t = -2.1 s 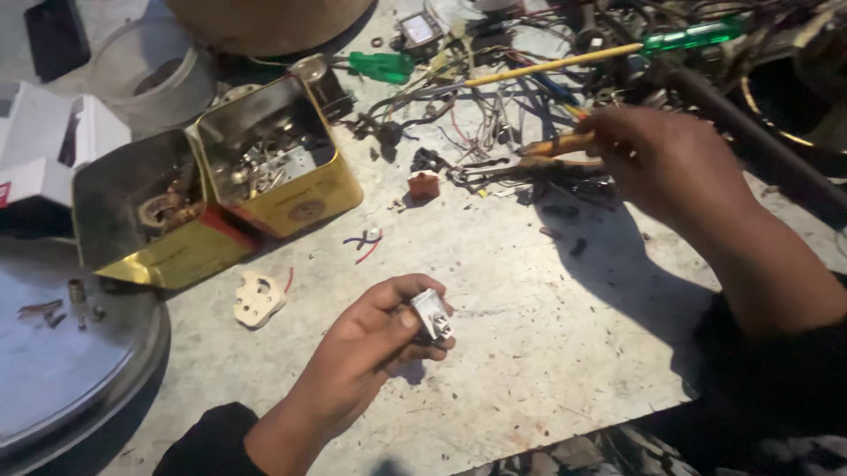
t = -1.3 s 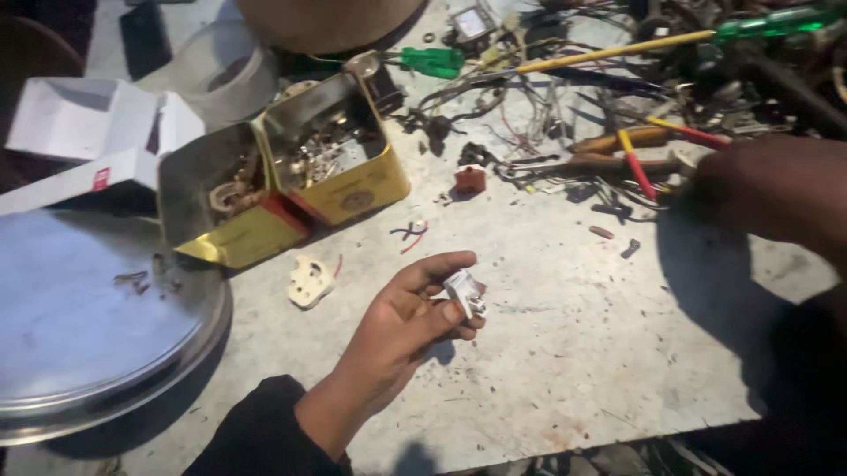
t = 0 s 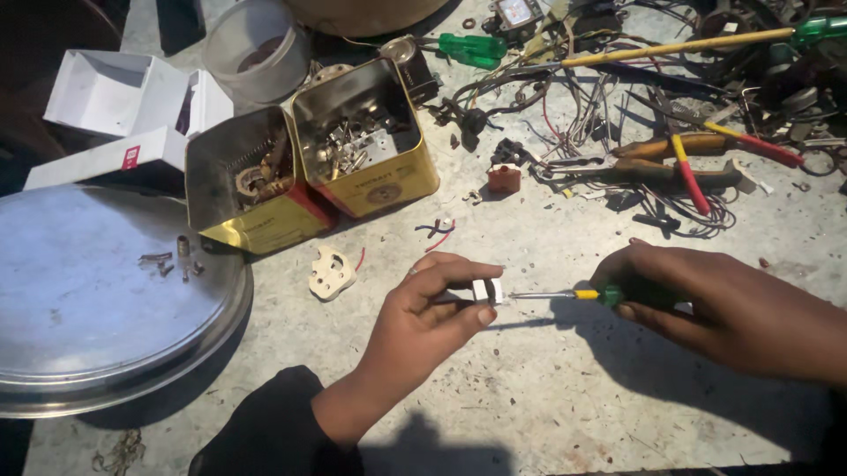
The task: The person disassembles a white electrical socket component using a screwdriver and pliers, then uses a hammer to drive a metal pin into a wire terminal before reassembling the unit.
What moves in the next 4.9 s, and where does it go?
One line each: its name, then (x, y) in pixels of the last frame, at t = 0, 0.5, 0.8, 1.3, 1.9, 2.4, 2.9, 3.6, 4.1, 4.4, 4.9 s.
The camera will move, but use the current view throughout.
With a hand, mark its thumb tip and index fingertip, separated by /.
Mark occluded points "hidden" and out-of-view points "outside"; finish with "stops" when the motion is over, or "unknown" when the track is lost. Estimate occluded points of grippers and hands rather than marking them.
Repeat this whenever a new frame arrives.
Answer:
white socket body: (482, 291) (489, 300) (491, 303) (490, 302) (485, 280) (468, 267) (491, 291) (495, 296) (479, 265) (472, 241) (548, 307)
white socket cover piece: hidden hidden hidden hidden hidden hidden (498, 293) (489, 270) (483, 253) (479, 243) (554, 305)
green screwdriver with short yellow collar: (603, 295) (605, 295) (610, 289) (602, 273) (612, 253) (579, 296) (590, 299) (578, 304) (560, 286) (598, 244) (622, 219)
left hand: (491, 316)/(497, 275) (486, 322)/(499, 289) (488, 326)/(500, 291) (479, 300)/(500, 282) (474, 285)/(478, 267) (470, 278)/(463, 260) (490, 313)/(498, 282) (501, 310)/(508, 286) (486, 274)/(490, 248) (463, 253)/(472, 230) (528, 326)/(548, 302)
right hand: (617, 320)/(602, 284) (622, 321)/(604, 286) (631, 323)/(615, 289) (626, 306)/(602, 250) (636, 276)/(613, 234) (615, 327)/(563, 276) (620, 331)/(562, 280) (617, 340)/(549, 297) (585, 322)/(534, 268) (629, 293)/(576, 234) (556, 324)/(527, 306)

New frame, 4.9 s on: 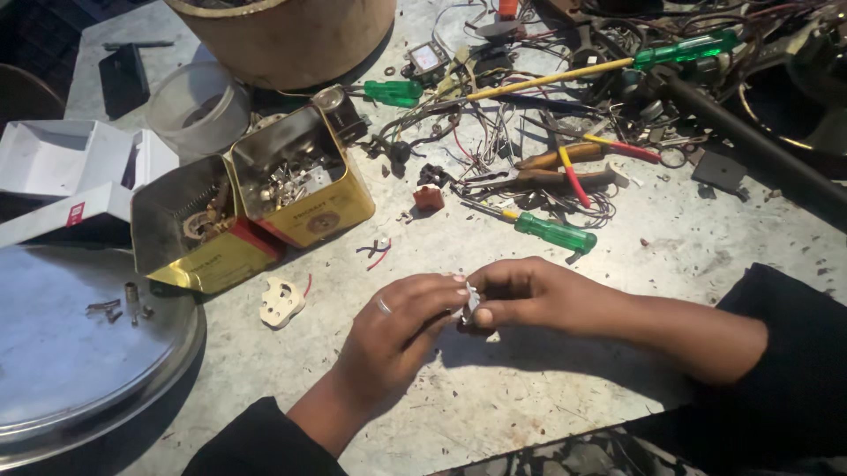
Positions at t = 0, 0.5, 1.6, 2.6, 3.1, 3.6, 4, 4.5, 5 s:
white socket body: (467, 303) (475, 301) (486, 311) (467, 311) (408, 261) (434, 270) (441, 277) (433, 278) (425, 278)
white socket cover piece: (472, 300) (481, 296) (492, 305) (476, 301) (495, 304) (495, 264) (488, 276) (497, 274) (497, 274)
left hand: (448, 321)/(460, 295) (462, 332)/(471, 304) (481, 329)/(493, 299) (477, 310)/(464, 289) (412, 263)/(404, 258) (410, 263)/(447, 270) (416, 268)/(454, 274) (445, 310)/(438, 287) (407, 265)/(444, 277)
right hand: (479, 318)/(456, 307) (482, 327)/(470, 311) (500, 327)/(473, 302) (483, 325)/(478, 311) (495, 333)/(492, 302) (501, 284)/(479, 253) (496, 292)/(477, 260) (511, 266)/(494, 231) (541, 238)/(530, 210)

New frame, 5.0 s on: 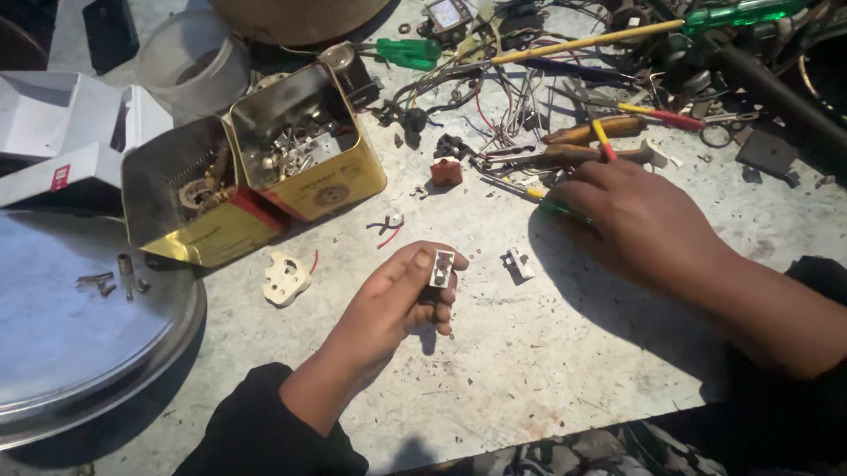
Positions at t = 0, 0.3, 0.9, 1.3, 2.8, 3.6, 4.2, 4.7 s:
white socket body: (442, 268) (437, 266) (428, 261) (432, 261) (434, 255) (165, 247) (114, 279) (101, 282)
green screwdriver with short yellow collar: (552, 200) (549, 205) (533, 257) (527, 263) (530, 255) (527, 234) stops
left hand: (423, 254)/(462, 267) (419, 249)/(455, 257) (407, 243)/(445, 242) (415, 247)/(446, 243) (417, 243)/(441, 233) (166, 262)/(156, 233) (113, 285)/(100, 276) (100, 284)/(83, 271)
right hand: (569, 228)/(558, 197) (578, 220)/(556, 180) (559, 289)/(521, 242) (554, 287)/(511, 248) (552, 280)/(532, 247) (543, 274)/(524, 231) stops

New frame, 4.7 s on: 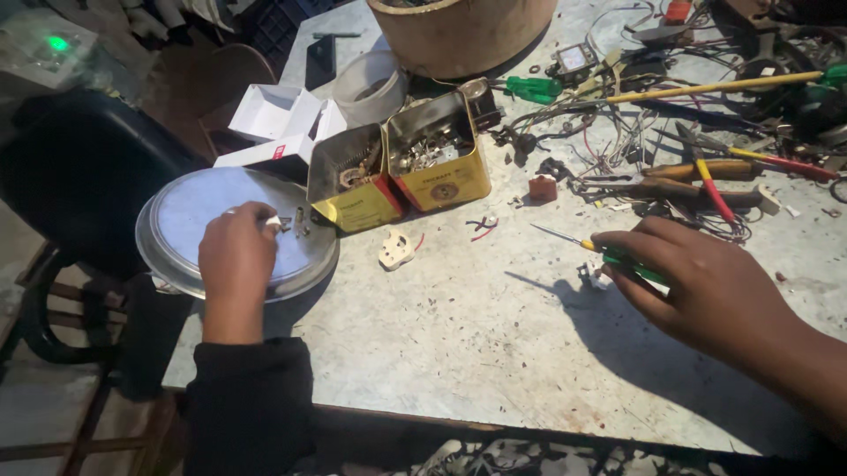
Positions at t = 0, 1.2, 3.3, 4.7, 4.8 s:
white socket body: (274, 222) (285, 237) hidden (493, 163) (533, 163)
green screwdriver with short yellow collar: (606, 253) (605, 245) hidden (736, 262) (712, 247)
left hand: (273, 223)/(266, 212) (291, 242)/(285, 228) (286, 125)/(289, 125) (473, 161)/(501, 132) (515, 164)/(547, 137)
right hand: (609, 281)/(599, 238) (613, 277)/(601, 235) (742, 254)/(756, 233) (750, 282)/(733, 241) (727, 268)/(704, 229)

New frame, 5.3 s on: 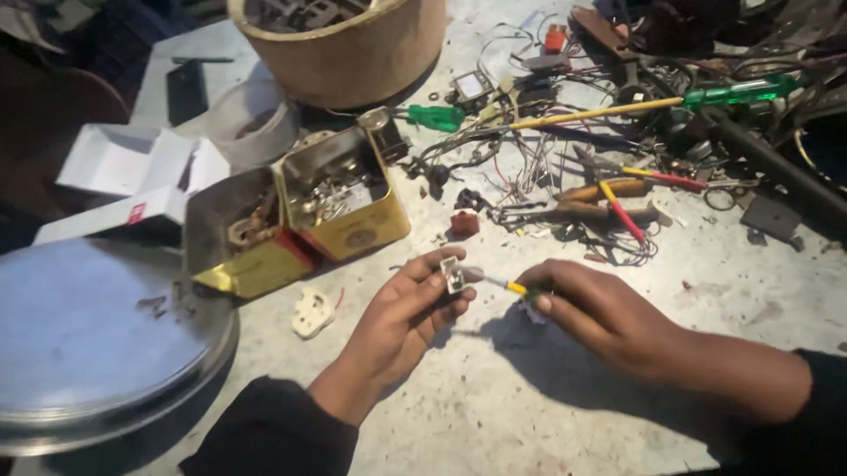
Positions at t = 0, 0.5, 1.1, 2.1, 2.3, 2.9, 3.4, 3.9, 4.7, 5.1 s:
left hand: (437, 280)/(456, 257) (447, 290)/(463, 267) (448, 287)/(460, 262) (449, 290)/(460, 263) (452, 291)/(459, 264) (450, 281)/(465, 262) (447, 282)/(461, 259) (447, 283)/(458, 262) (462, 301)/(467, 276) (462, 286)/(465, 261)

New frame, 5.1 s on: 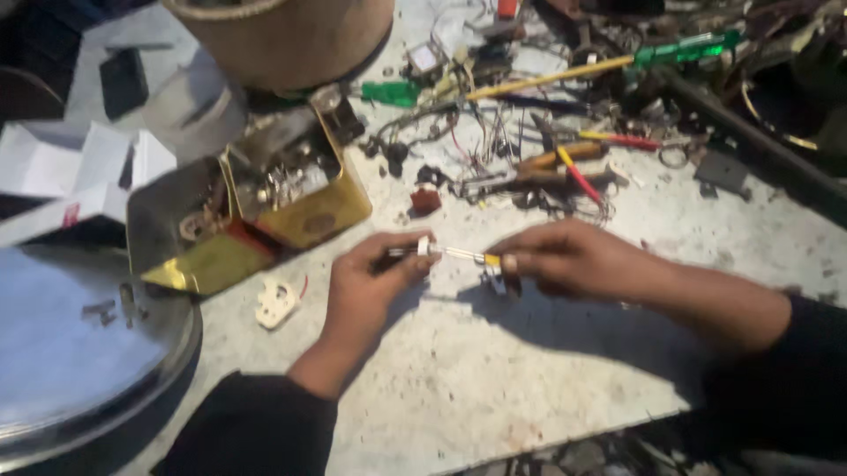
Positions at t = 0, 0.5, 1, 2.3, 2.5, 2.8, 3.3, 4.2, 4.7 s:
white socket body: (426, 247) (472, 292) (493, 320) (358, 252) (375, 259) (381, 257) (378, 257) (359, 238) (375, 247)
green screwdriver with short yellow collar: (510, 262) (572, 293) (590, 336) (445, 261) (460, 268) (465, 266) (466, 254) (462, 243) (468, 240)
left hand: (424, 263)/(426, 237) (465, 304)/(469, 276) (490, 333)/(498, 309) (349, 268)/(364, 236) (373, 277)/(374, 245) (384, 274)/(384, 246) (380, 272)/(382, 243) (356, 249)/(358, 224) (374, 256)/(373, 228)
right hand: (508, 268)/(486, 259) (569, 294)/(552, 289) (591, 351)/(571, 317) (462, 284)/(418, 252) (472, 289)/(429, 254) (489, 281)/(438, 255) (488, 280)/(435, 256) (473, 259)/(453, 230) (478, 260)/(460, 234)

